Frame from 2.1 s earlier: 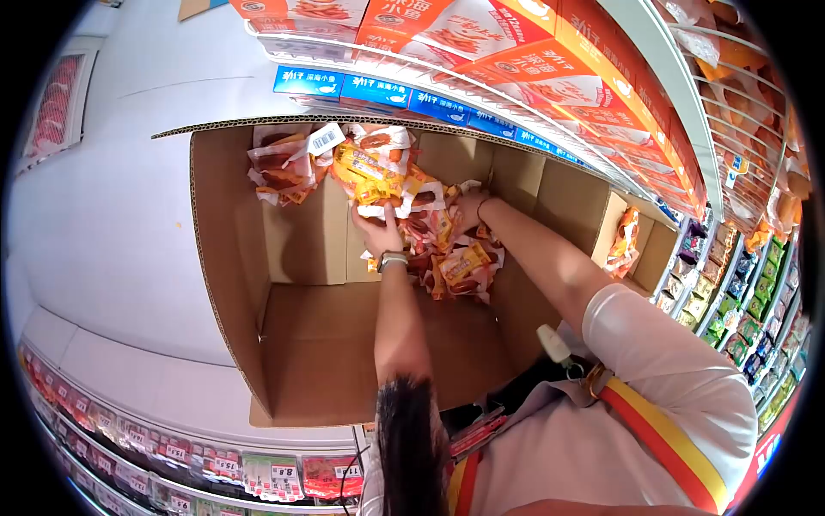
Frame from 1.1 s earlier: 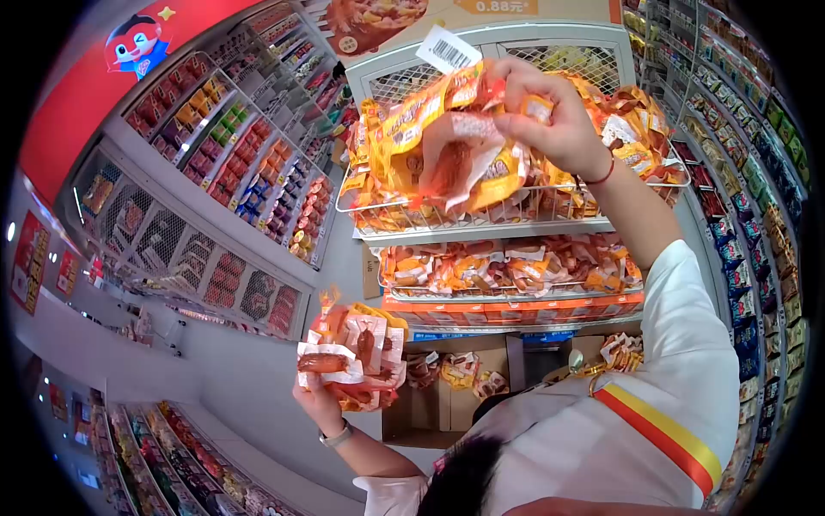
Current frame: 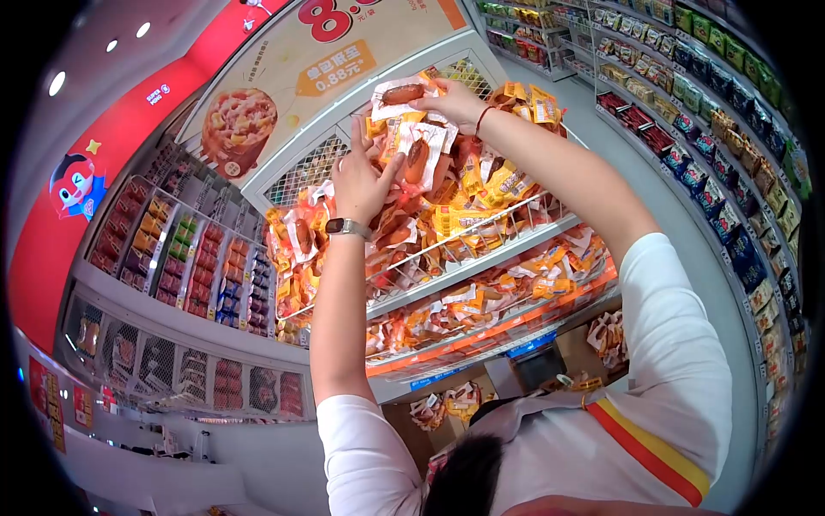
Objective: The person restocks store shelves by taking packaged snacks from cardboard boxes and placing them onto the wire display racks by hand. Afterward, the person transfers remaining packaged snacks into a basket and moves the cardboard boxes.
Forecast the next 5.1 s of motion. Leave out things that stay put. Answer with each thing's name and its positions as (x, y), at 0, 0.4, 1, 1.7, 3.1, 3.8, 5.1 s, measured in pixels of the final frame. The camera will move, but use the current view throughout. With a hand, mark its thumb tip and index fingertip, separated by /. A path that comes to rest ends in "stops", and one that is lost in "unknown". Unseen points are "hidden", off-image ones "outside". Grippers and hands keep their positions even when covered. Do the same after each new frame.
mesh bag of sausage snacks: (406, 144) (383, 187) (364, 178) hidden hidden hidden hidden
mesh bag of sausage snacks: (470, 142) (454, 47) (474, 116) (435, 173) hidden hidden hidden
mesh bag of sausage snacks: (462, 400) (462, 400) (462, 400) (462, 400) (452, 406) (416, 417) (347, 183)
mesh bag of sausage snacks: (497, 422) (497, 422) (497, 422) (497, 422) (494, 411) (472, 430) (296, 229)
left hand: (404, 166)/(361, 127) (344, 203)/(335, 184) (383, 185)/(350, 155) (350, 346)/(350, 337) (508, 416)/(497, 410) (486, 423)/(482, 423) (295, 244)/(263, 233)
right hand: (411, 102)/(417, 85) (490, 83)/(469, 64) (468, 146)/(478, 115) (430, 196)/(418, 151) (453, 396)/(453, 392) (424, 411)/(424, 410) (365, 128)/(357, 127)

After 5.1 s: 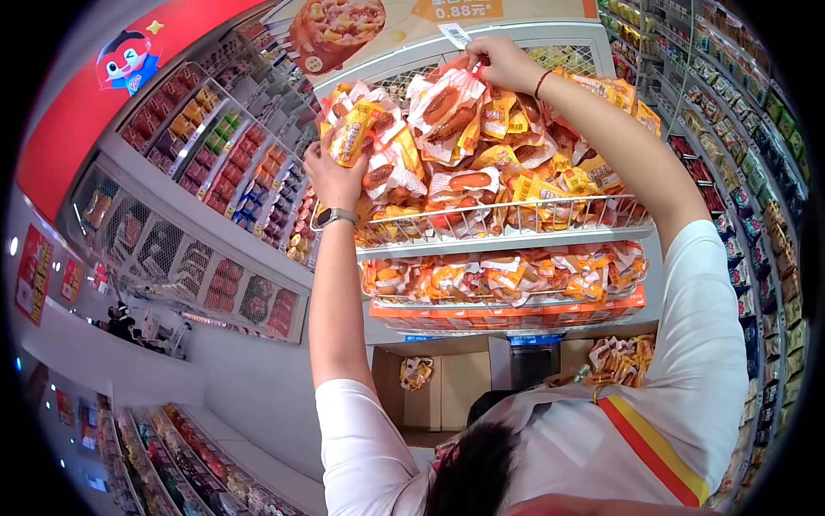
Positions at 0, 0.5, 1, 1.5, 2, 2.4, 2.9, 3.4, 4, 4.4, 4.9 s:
mesh bag of sausage snacks: (451, 110) (493, 87) (565, 113) (626, 146) (627, 140) (628, 143) (614, 136) stops
mesh bag of sausage snacks: (367, 142) (380, 136) (443, 134) (514, 138) (537, 155) (524, 146) (513, 162) (492, 170) (517, 147) stops
left hand: (364, 155)/(333, 133) (389, 146)/(369, 129) unknown
right hand: (480, 67)/(473, 64) (505, 22)/(501, 18) unknown

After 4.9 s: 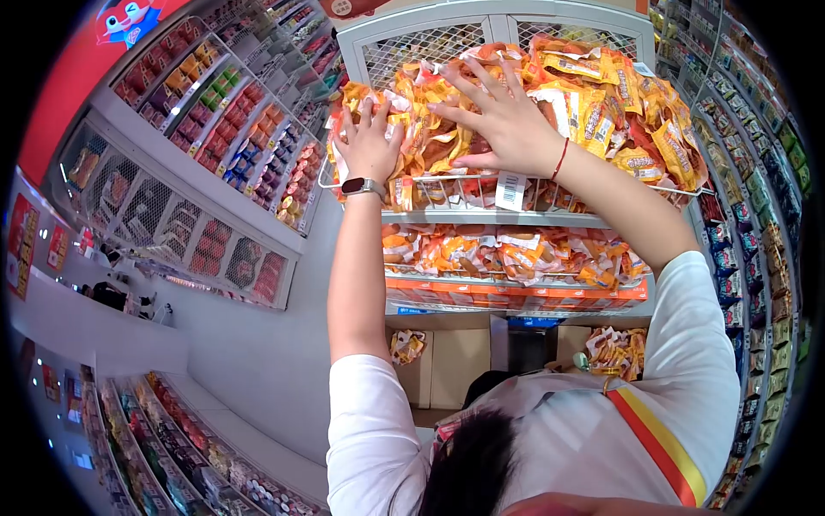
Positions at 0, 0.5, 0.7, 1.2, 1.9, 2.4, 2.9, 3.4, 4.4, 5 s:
mesh bag of sausage snacks: (407, 346) (407, 346) (407, 346) (407, 346) (472, 366) outside hidden hidden hidden hidden
large orange and white cardboard box: (438, 365) (438, 365) (438, 365) (438, 365) (438, 365) (438, 365) (438, 365) (433, 356) (327, 366) (309, 360)
pale green box cutter: hidden hidden hidden hidden hidden hidden (487, 426) (539, 482) (577, 431) (545, 451)
left hand: (399, 125)/(385, 99) (383, 124)/(382, 110) (345, 228)/(346, 217) (416, 369)/(414, 373) (421, 376)/(420, 382) (401, 373)/(405, 372) (410, 400)/(413, 398) (496, 397)/(489, 397) (247, 445)/(256, 450) (307, 362)/(303, 363)
right hand: (460, 156)/(439, 105) (463, 115)/(450, 50) (414, 155)/(397, 112) (411, 309)/(405, 293) (453, 348)/(439, 352) outside (389, 205)/(367, 176) (530, 507)/(510, 493) (586, 469)/(573, 478) (516, 470)/(500, 461)

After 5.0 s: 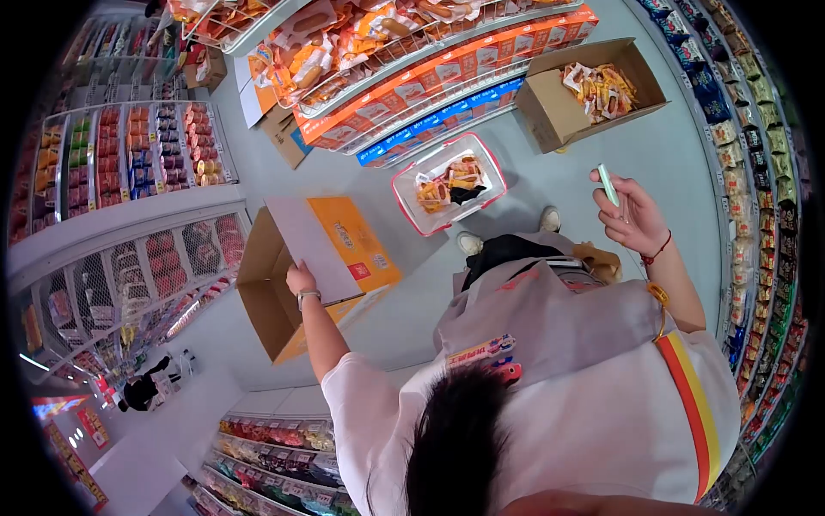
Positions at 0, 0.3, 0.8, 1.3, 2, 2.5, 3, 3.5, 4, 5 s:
large orange and white cardboard box: (313, 275) (325, 236) stops
pale green box cutter: (607, 184) (623, 197) (653, 212) stops
mesh bag of sausage snacks: hidden hidden (593, 72) (593, 72) (592, 65) (613, 57) outside hidden hidden hidden
mesh bag of sausage snacks: hidden hidden (611, 95) (611, 95) (609, 98) (636, 84) (678, 38) hidden hidden hidden
left hand: (300, 259)/(298, 265) (428, 197)/(431, 194) (590, 107)/(590, 107) (560, 119)/(543, 114) (597, 87)/(594, 68) (596, 81)/(588, 62) outside unknown
right hand: (616, 179)/(591, 177) (639, 166)/(612, 163) (629, 82)/(628, 84) (611, 97)/(621, 85) (612, 99)/(612, 90) (642, 80)/(639, 72) (701, 34)/(679, 20) unknown

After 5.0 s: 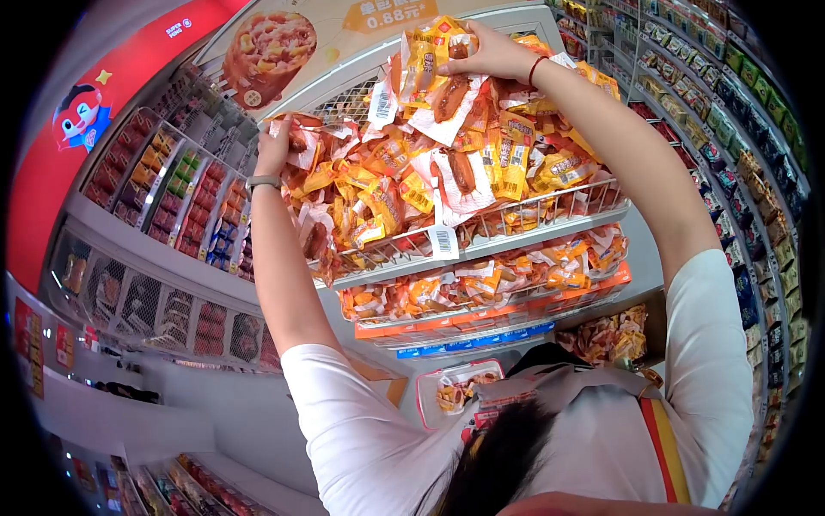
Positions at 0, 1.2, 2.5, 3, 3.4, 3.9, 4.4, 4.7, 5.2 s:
mesh bag of sausage snacks: (309, 144) (344, 103) hidden hidden hidden hidden hidden hidden hidden
mesh bag of sausage snacks: (436, 80) (512, 69) (508, 84) stops
mesh bag of sausage snacks: hidden hidden hidden hidden (596, 340) (578, 355) (595, 335) (589, 341) (248, 185)
mesh bag of sausage snacks: hidden hidden hidden hidden (638, 322) (630, 332) (635, 334) (673, 307) (717, 173)
left hand: (285, 118)/(270, 128) (335, 72)/(305, 51) unknown
right hand: (443, 72)/(453, 27) (505, 78)/(493, 34) unknown

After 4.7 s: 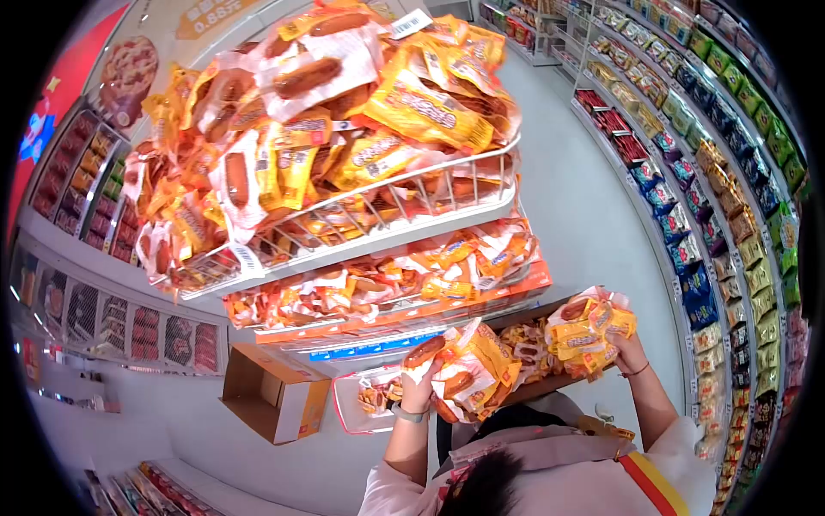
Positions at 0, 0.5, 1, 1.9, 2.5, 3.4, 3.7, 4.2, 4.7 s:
mesh bag of sausage snacks: (464, 370) (82, 221) (180, 188) (147, 192) (57, 222) (153, 195) (114, 245) stops
mesh bag of sausage snacks: (589, 332) (643, 131) outside outside outside hidden hidden (142, 190) (143, 189)
left hand: (442, 361)/(438, 344) (54, 246)/(57, 224) (145, 194)/(149, 182) (106, 213)/(107, 199) (44, 249)/(44, 228) (192, 219)/(181, 160) (125, 272)/(105, 254) (133, 232)/(123, 223) (154, 224)/(122, 212)
right hand: (608, 336)/(605, 311) (741, 183)/(699, 126) unknown

